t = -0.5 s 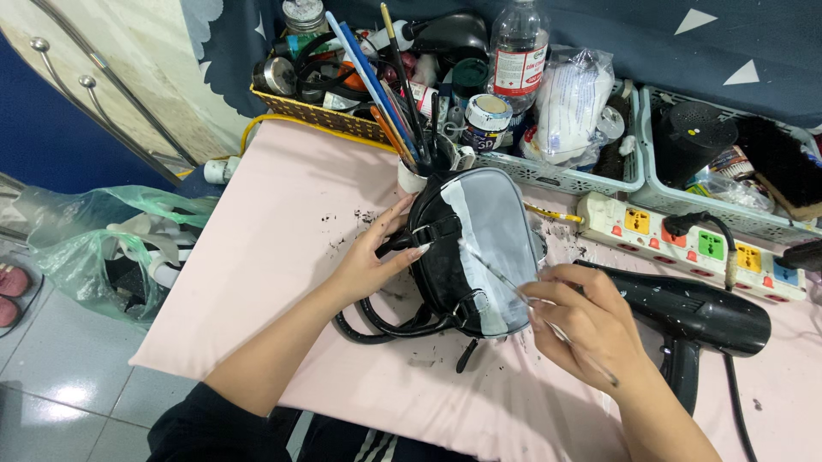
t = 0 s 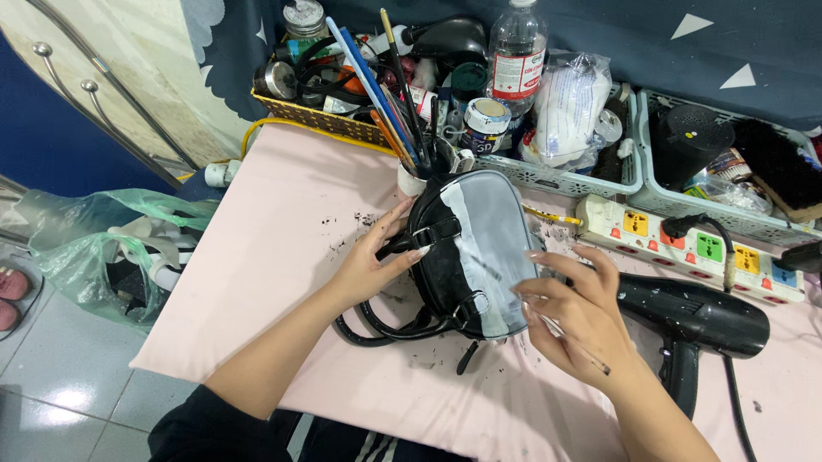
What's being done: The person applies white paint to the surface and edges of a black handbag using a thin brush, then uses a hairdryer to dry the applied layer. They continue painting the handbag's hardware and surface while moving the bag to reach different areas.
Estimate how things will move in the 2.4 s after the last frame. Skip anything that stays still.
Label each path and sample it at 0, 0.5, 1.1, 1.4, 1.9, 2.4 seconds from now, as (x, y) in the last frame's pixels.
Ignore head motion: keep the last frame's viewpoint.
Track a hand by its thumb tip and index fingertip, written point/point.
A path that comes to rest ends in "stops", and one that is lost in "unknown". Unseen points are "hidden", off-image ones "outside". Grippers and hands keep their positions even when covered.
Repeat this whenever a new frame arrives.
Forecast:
thin paintbrush: (536, 312) (536, 308) (567, 325) (537, 301) (544, 300) (546, 309)
right hand: (527, 309)/(538, 306) (525, 309)/(536, 304) (542, 303)/(554, 303) (536, 302)/(543, 302) (542, 301)/(554, 300) (538, 305)/(547, 302)

